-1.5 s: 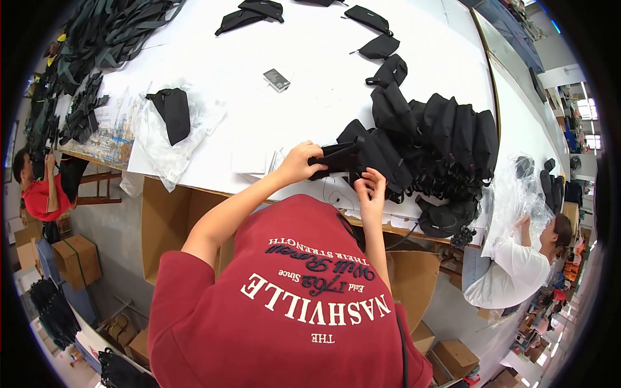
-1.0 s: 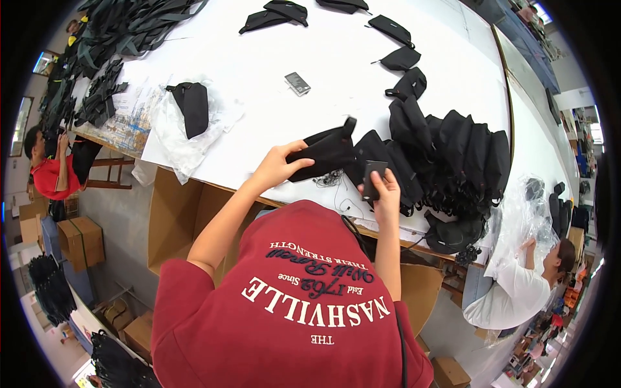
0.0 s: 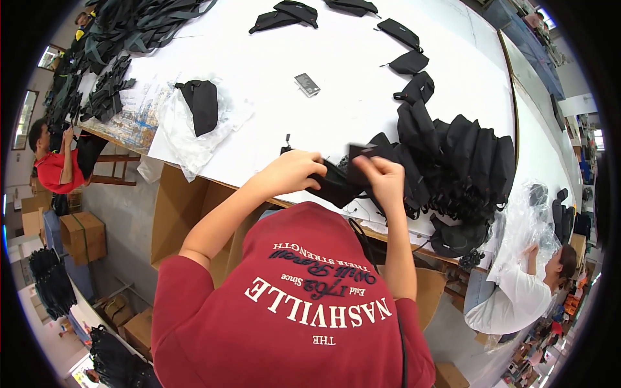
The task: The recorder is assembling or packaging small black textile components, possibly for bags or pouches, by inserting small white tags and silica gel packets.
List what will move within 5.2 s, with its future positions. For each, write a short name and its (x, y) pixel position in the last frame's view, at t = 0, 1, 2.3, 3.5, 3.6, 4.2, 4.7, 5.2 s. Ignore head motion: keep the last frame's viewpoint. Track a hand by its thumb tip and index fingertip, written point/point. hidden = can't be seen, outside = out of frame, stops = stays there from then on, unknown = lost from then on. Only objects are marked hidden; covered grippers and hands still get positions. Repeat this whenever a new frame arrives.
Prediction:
black zip pouch: (330, 182) (360, 181) (343, 177) (390, 171) (388, 167) stops
black and white hang tag: hidden (278, 162) (278, 162) (278, 162) (278, 162) (275, 157) (288, 156) (309, 163)
black tag string: hidden hidden hidden hidden hidden (349, 162) (331, 171) (335, 160)
left hand: (317, 188)/(321, 177) (351, 109)/(352, 104) (341, 156)/(346, 154) (282, 161)/(260, 141) (278, 165)/(254, 147) (272, 162)/(266, 161) (298, 158)/(283, 144) (315, 165)/(310, 163)
right hand: (363, 160)/(368, 174) (366, 194)/(376, 198) (373, 152)/(380, 149) (410, 186)/(419, 171) (375, 182)/(379, 171) (328, 161)/(331, 164) (327, 158)/(327, 162) (328, 159)/(332, 159)

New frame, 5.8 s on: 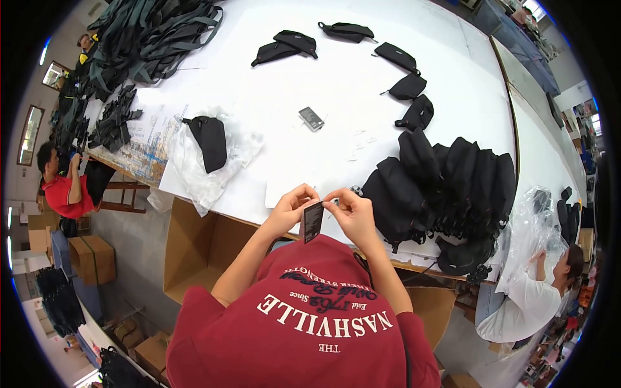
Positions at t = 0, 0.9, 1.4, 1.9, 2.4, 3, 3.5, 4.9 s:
black and white hang tag: (311, 221) (365, 158) (363, 165) (356, 168) (339, 176) (330, 173) (348, 173) (380, 219)
black tag string: (330, 202) (373, 186) hidden hidden hidden hidden hidden (385, 216)
black zip pouch: (418, 113) (418, 113) (422, 59) (400, 39) (345, 19) (285, 32) (316, 56) (333, 137)
black zip pouch: (408, 86) (408, 86) (416, 72) (391, 53) (338, 44) (285, 56) (325, 97) (358, 162)
black zip pouch: (397, 56) (397, 56) (397, 56) (380, 55) (355, 35) (299, 41) (343, 69) (354, 140)
black zip pouch: (347, 31) (347, 31) (347, 31) (347, 31) (349, 42) (298, 49) (343, 82) hidden
pair of black zip pouches: (286, 48) (286, 48) (286, 48) (286, 48) (286, 48) (269, 61) (315, 108) (320, 179)
left hand: (316, 199)/(317, 204) (421, 127)/(409, 100) (406, 68)/(411, 59) (385, 45)/(383, 35) (340, 33)/(332, 27) (289, 49)/(280, 48) (325, 78)/(321, 79) (385, 167)/(379, 153)
right hand: (326, 204)/(330, 200) (369, 169)/(368, 173) (363, 180)/(363, 183) (355, 186)/(355, 190) (339, 191)/(338, 193) (331, 189)/(333, 192) (348, 190)/(348, 193) (383, 213)/(383, 214)

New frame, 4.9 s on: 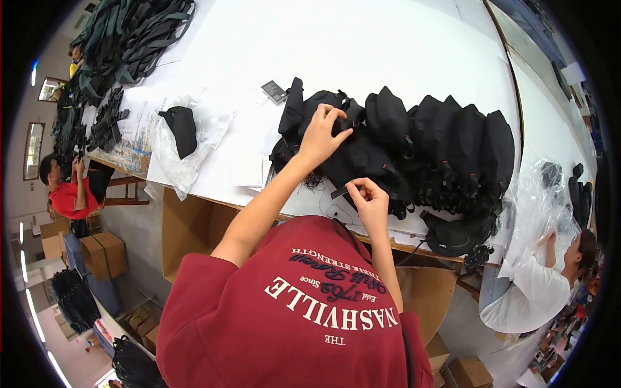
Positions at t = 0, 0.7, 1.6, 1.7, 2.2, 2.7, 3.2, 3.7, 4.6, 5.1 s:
black and white hang tag: (340, 192) hidden hidden hidden hidden hidden (359, 258) hidden hidden hidden
black tag string: (353, 188) (343, 178) (358, 188) (357, 191) (345, 207) hidden hidden hidden hidden hidden
black zip pouch: (320, 131) (333, 140) (336, 148) (334, 151) (331, 163) (327, 168) (335, 203) (324, 231) (318, 239) (319, 237)
left hand: (352, 134)/(342, 120) (337, 172)/(340, 169) (349, 186)/(349, 182) (349, 189)/(349, 187) (345, 208)/(342, 203) (341, 232)/(341, 225) (313, 220)/(323, 213) (307, 242)/(322, 230) (306, 248)/(313, 241) (305, 248)/(314, 242)
right hand: (351, 185)/(352, 187) (344, 179)/(345, 175) (365, 187)/(368, 181) (363, 188)/(367, 183) (349, 205)/(353, 201) (329, 192)/(338, 180) (351, 217)/(361, 199) (337, 236)/(338, 219) (344, 253)/(343, 242) (344, 251)/(345, 241)

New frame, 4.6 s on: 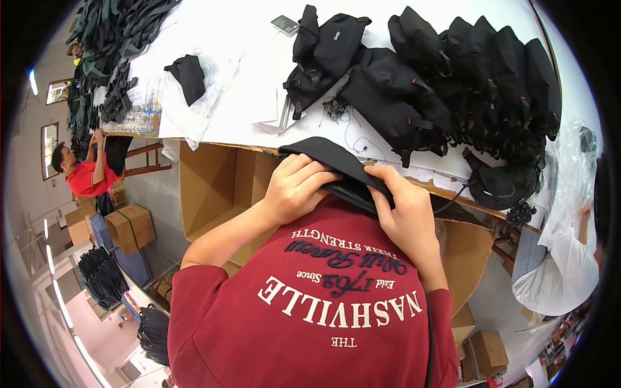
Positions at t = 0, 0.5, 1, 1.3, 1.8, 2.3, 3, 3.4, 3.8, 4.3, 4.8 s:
black and white hang tag: hidden hidden (391, 170) (391, 163) (453, 123) (406, 97) hidden hidden hidden hidden hidden
black zip pouch: (340, 171) (341, 168) (340, 161) (322, 161) (320, 165) (331, 167) (347, 158) (332, 148) (317, 134) (298, 84) (274, 63)
white silica gel packet: hidden hidden hidden hidden hidden hidden hidden hidden hidden (250, 48) (273, 57)
left hand: (326, 184)/(334, 174) (326, 185)/(335, 176) (333, 195)/(341, 180) (311, 178)/(313, 166) (304, 180)/(302, 171) (319, 186)/(317, 176) (337, 173)/(336, 164) (293, 109)/(293, 107) (262, 51)/(259, 48) (254, 49)/(249, 47) (265, 58)/(268, 50)
right hand: (373, 188)/(372, 173) (373, 186)/(374, 171) (378, 183)/(370, 145) (375, 174)/(380, 157) (457, 124)/(445, 120) (417, 90)/(411, 107) (354, 169)/(369, 166) (354, 170)/(362, 162) (334, 150)/(346, 141) (310, 100)/(323, 98) (287, 82)/(296, 78)

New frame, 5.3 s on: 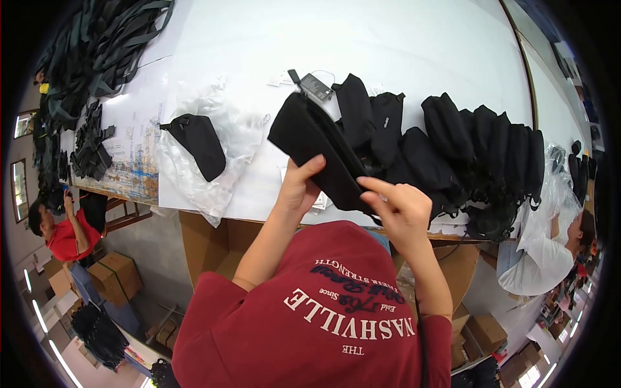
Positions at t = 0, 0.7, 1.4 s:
black zip pouch: (320, 150) (361, 210) (335, 166)
left hand: (320, 158)/(321, 140) (362, 194)/(366, 182) (322, 154)/(337, 149)
right hand: (367, 191)/(368, 183) (401, 170)/(402, 154) (367, 225)/(373, 209)

